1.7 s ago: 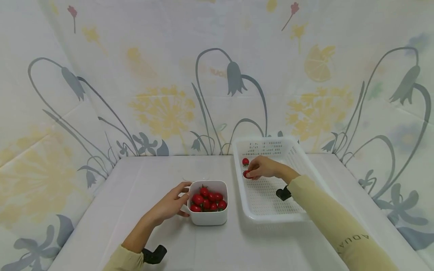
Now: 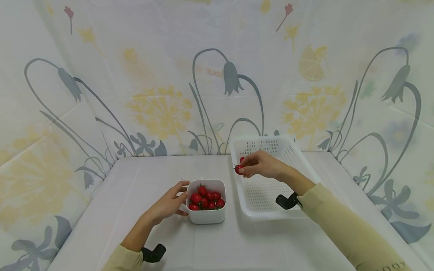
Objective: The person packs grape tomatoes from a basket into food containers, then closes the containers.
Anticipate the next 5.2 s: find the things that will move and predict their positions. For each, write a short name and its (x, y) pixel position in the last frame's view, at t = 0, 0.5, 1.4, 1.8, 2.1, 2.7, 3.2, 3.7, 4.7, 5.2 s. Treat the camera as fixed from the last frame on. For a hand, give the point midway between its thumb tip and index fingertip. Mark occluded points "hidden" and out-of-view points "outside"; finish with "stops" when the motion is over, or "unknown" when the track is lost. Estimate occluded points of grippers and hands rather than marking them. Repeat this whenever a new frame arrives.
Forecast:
red grape tomato: (239, 169) (228, 178) (212, 192) hidden hidden hidden hidden hidden hidden hidden
right hand: (241, 170) (230, 179) (208, 192) (203, 193) (205, 194) (221, 182) (238, 169) (246, 164) (252, 156) (247, 158)

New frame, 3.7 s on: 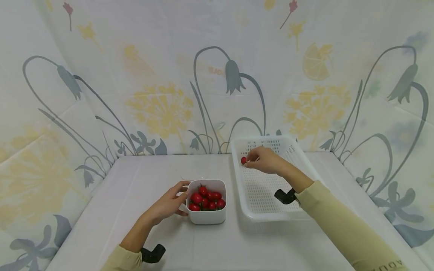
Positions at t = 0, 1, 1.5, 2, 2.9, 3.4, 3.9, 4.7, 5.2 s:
right hand: (247, 164) (254, 156) (248, 158) (245, 160) (243, 160) (243, 159) (246, 159) (246, 161) (241, 165)

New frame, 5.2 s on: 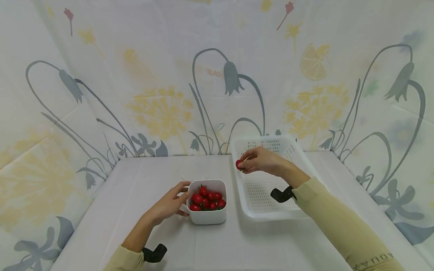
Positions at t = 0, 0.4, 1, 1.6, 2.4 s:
red grape tomato: (239, 164) (237, 169) (234, 176) (225, 186) (211, 196)
right hand: (241, 165) (239, 169) (235, 177) (226, 186) (209, 196)

